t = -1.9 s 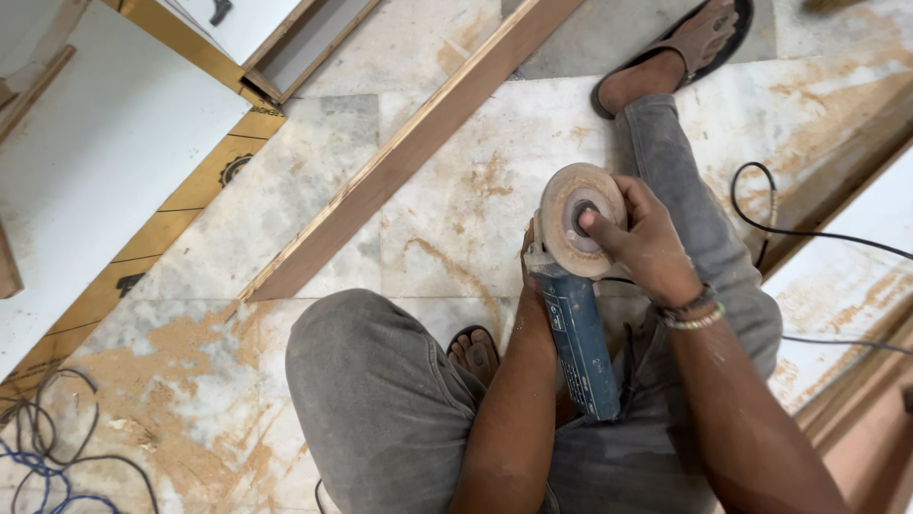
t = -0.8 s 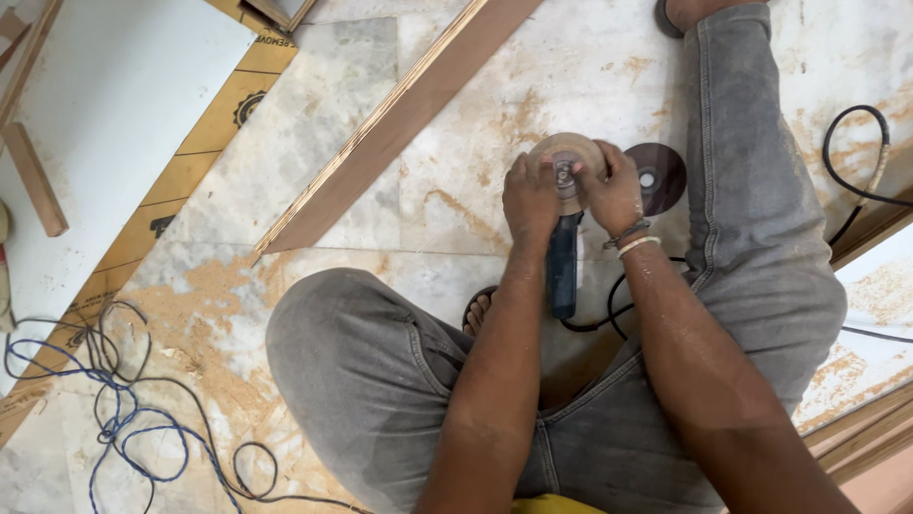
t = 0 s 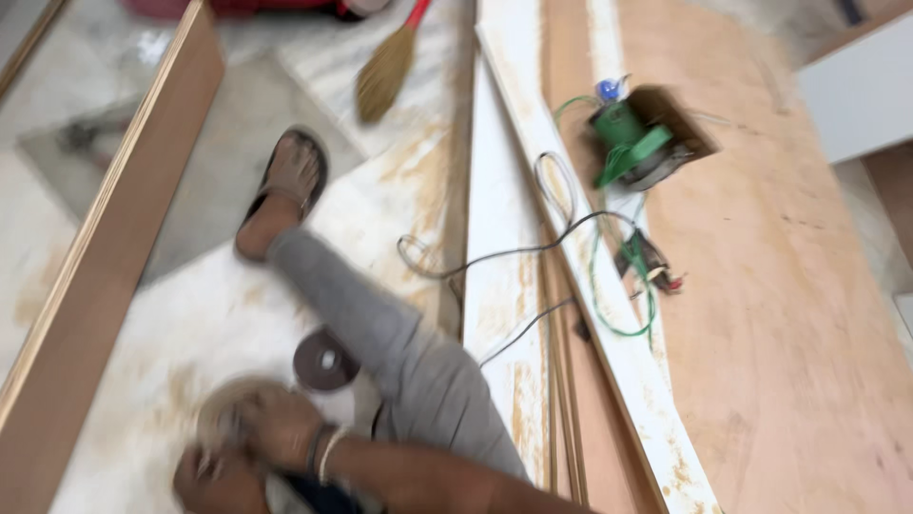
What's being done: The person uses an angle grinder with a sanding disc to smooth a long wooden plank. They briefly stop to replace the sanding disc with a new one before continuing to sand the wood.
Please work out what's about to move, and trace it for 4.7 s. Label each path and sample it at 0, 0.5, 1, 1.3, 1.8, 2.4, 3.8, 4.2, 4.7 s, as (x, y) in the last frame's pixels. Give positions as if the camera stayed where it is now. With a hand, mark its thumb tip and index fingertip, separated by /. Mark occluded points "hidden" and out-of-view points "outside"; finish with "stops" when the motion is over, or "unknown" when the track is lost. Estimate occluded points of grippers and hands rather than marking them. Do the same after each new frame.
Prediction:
blue angle grinder: (307, 488) (303, 490) (299, 492) (310, 498) (277, 508) (275, 505) (264, 503) stops
worn tan disc with green label: (242, 421) (250, 429) (240, 426) (255, 429) (261, 432) (259, 428) (157, 513) (153, 510) (190, 504)
dark maroon sanding disc: (327, 360) (327, 360) (327, 360) (327, 360) (327, 360) (327, 360) (327, 360) (353, 395) (314, 420)
left hand: (226, 438)/(217, 445) (214, 435)/(202, 436) (220, 453)/(200, 451) (234, 456)/(210, 445) (231, 457)/(215, 447) (239, 454)/(217, 450) outside/(146, 513) outside outside
right hand: (249, 438)/(242, 408) (246, 465)/(244, 453) (236, 460)/(231, 443) (239, 456)/(230, 442) (267, 448)/(260, 419) (262, 447)/(266, 418) (334, 398)/(342, 394) (347, 412)/(394, 392) (335, 431)/(374, 378)

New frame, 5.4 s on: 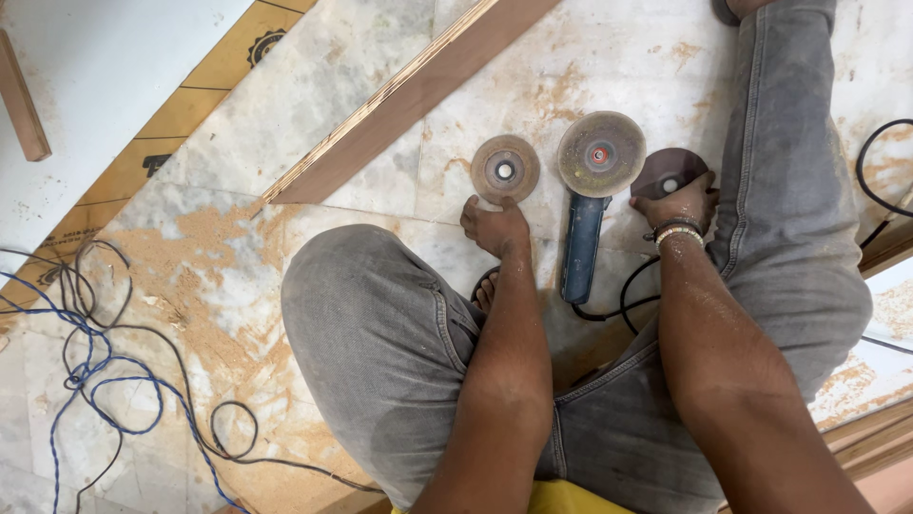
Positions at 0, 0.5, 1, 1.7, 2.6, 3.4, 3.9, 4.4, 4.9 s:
worn tan disc with green label: (505, 170) (505, 172) (513, 166) (523, 156) stops
dark maroon sanding disc: (669, 180) (663, 189) (654, 185) (702, 124) (675, 98) (673, 98) (685, 115) (680, 113) (725, 122)
small metal lock nut: hidden hidden hidden hidden (692, 119) (654, 123) (631, 125) (647, 128) (665, 131)
left hand: (507, 200)/(473, 201) (515, 189)/(482, 182) (528, 171)/(496, 164) (591, 154)/(572, 148) (640, 122)/(637, 118) (626, 117)/(621, 107) (631, 125)/(623, 114) (634, 119)/(620, 113) (669, 127)/(652, 115)
right hand: (631, 206)/(718, 176) (627, 213)/(721, 181) (664, 190)/(691, 181) (716, 144)/(714, 156) (692, 129)/(707, 102) (641, 123)/(646, 106) (648, 125)/(664, 98) (641, 121)/(641, 122) (682, 118)/(687, 104)

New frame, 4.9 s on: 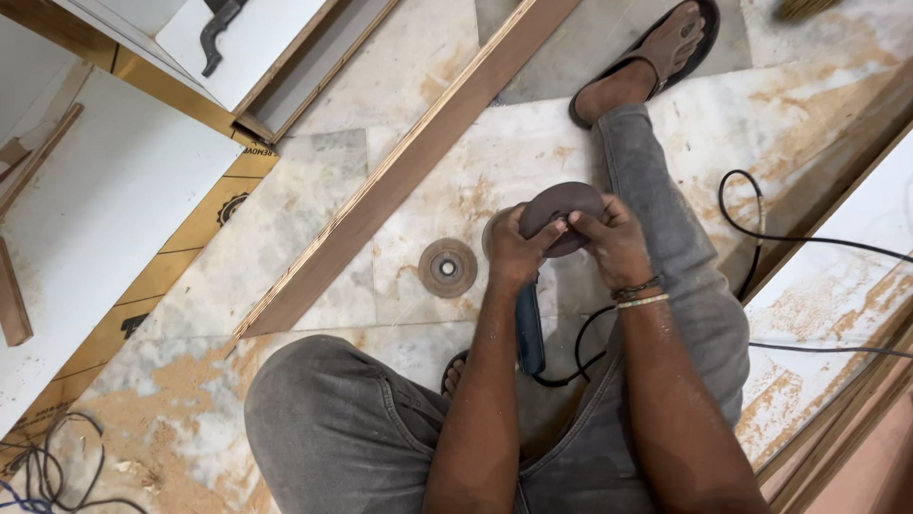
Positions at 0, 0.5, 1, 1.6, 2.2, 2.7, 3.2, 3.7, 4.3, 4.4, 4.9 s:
dark maroon sanding disc: (564, 217) (580, 219) (588, 212) (583, 203) (587, 207) (595, 212) (579, 210) (582, 213) (589, 225) (591, 225) (601, 223)
small metal lock nut: (562, 224) (576, 224) (580, 215) (582, 210) (583, 211) (594, 215) (579, 213) (582, 215) (589, 229) (591, 230) (596, 224)
left hand: (564, 221)/(551, 214) (576, 237)/(569, 219) (593, 223)/(582, 206) (586, 213)/(564, 201) (575, 212)/(553, 197) (585, 218)/(577, 204) (575, 207)/(557, 216) (573, 224)/(565, 218) (585, 240)/(576, 223) (587, 248)/(576, 225) (598, 234)/(592, 219)
right hand: (573, 212)/(574, 202) (578, 232)/(585, 220) (582, 220)/(589, 207) (581, 213)/(586, 198) (582, 215)/(589, 204) (591, 227)/(607, 205) (578, 218)/(593, 204) (589, 219)/(591, 199) (588, 235)/(590, 224) (593, 237)/(598, 225) (600, 230)/(604, 215)

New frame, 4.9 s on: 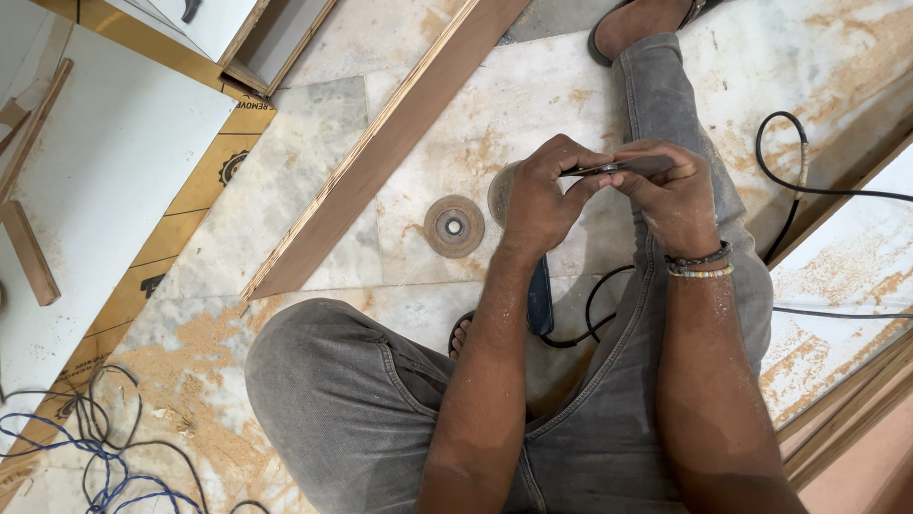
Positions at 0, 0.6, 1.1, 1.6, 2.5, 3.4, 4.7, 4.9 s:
dark maroon sanding disc: (615, 167) (615, 160) (607, 163) (595, 160) (596, 175) (595, 182) (545, 208) (545, 210)
small metal lock nut: (609, 168) (608, 166) (605, 166) (591, 164) (593, 175) (594, 182) (543, 210) (544, 211)
left hand: (612, 179)/(605, 163) (609, 167)/(594, 158) (600, 175)/(585, 166) (584, 167)/(564, 171) (590, 177)/(567, 171) (591, 188)/(565, 174) (535, 208)/(504, 195) (536, 210)/(506, 197)
right hand: (614, 175)/(619, 157) (612, 160)/(617, 155) (612, 170)/(618, 152) (588, 172)/(608, 159) (596, 176)/(601, 164) (598, 179)/(600, 172) (564, 203)/(573, 182) (565, 207)/(576, 186)

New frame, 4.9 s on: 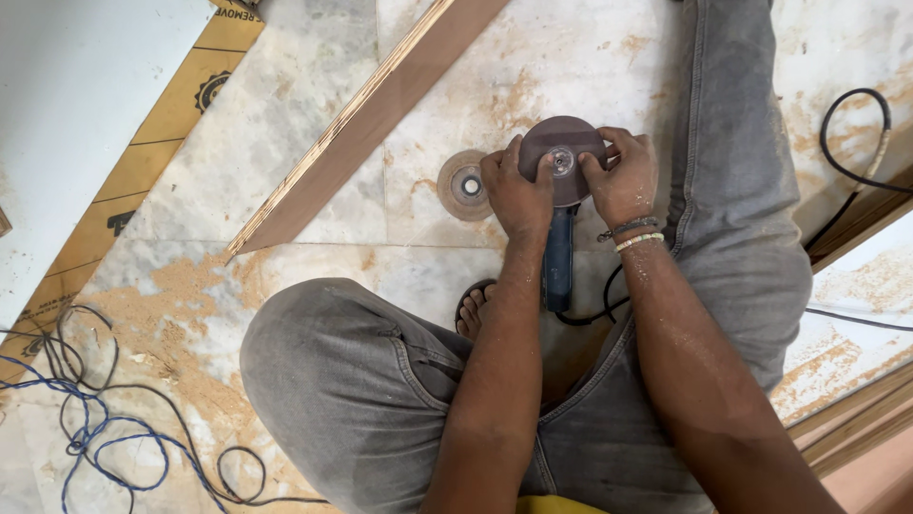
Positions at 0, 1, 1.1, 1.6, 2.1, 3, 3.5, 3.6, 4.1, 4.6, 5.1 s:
blue angle grinder: (559, 231) (557, 233) (556, 239) (563, 242) (561, 239) (599, 242) (600, 252) (597, 266) (586, 257) (600, 260) (592, 259)
dark maroon sanding disc: (562, 160) (565, 165) (565, 167) (572, 168) (566, 165) (595, 153) (561, 167) (555, 186) (555, 178) (565, 183) (556, 186)
small metal lock nut: (561, 161) (564, 165) (563, 167) (571, 169) (568, 166) (563, 168) (561, 169) (557, 183) (555, 178) (566, 182) (558, 185)
left hand: (552, 160)/(517, 140) (564, 196)/(537, 164) (569, 221)/(548, 177) (591, 217)/(544, 173) (594, 211)/(545, 170) (614, 200)/(580, 153) (599, 204)/(553, 153) (602, 212)/(552, 161) (594, 210)/(557, 173) (604, 210)/(556, 171) (598, 194)/(554, 160)
right hand: (585, 159)/(601, 134) (570, 167)/(599, 140) (570, 168)/(598, 142) (574, 167)/(602, 144) (564, 169)/(558, 120) (582, 140)/(605, 98) (567, 168)/(595, 93) (554, 169)/(537, 128) (559, 183)/(593, 107) (568, 178)/(611, 156) (560, 184)/(593, 157)

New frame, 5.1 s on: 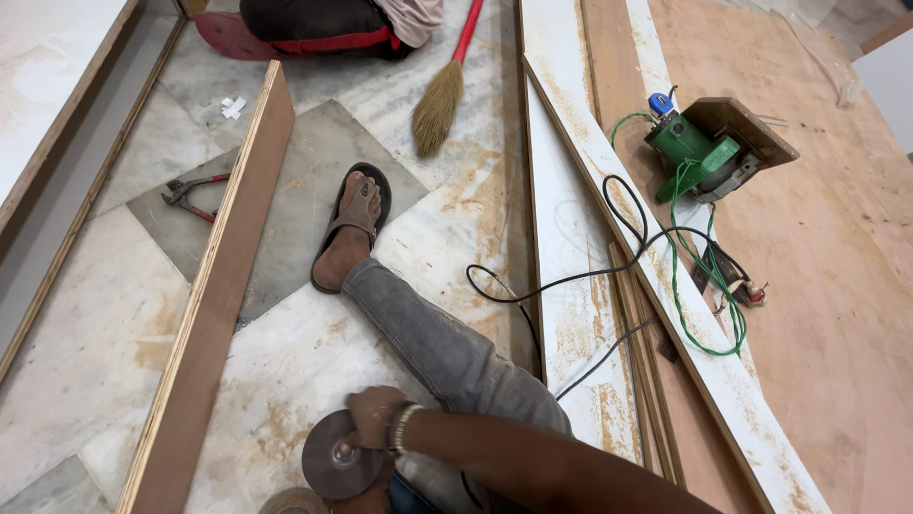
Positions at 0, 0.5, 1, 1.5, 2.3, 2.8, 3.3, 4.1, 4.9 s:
blue angle grinder: (404, 495) (399, 488) (396, 485) (397, 489) outside outside outside outside outside
dark maroon sanding disc: (344, 454) (336, 452) (334, 446) (339, 442) (359, 485) (357, 482) (354, 482) (356, 476) (365, 470)
small metal lock nut: (345, 453) (340, 448) (334, 443) (343, 459) (357, 484) (355, 482) (352, 482) (357, 478) (365, 470)
left hand: (383, 438)/(335, 434) (384, 440)/(332, 437) (383, 442)/(316, 441) (390, 439)/(346, 430) (400, 488)/(357, 484) (403, 496)/(347, 493) (397, 498)/(346, 489) (403, 489)/(340, 487) (405, 489)/(346, 485)
right hand: (345, 451)/(361, 414) (324, 461)/(312, 420) (331, 451)/(287, 417) (340, 447)/(352, 399) (340, 483)/(330, 446) (343, 481)/(341, 428) (354, 467)/(387, 464) (340, 468)/(350, 412) (355, 471)/(322, 435)

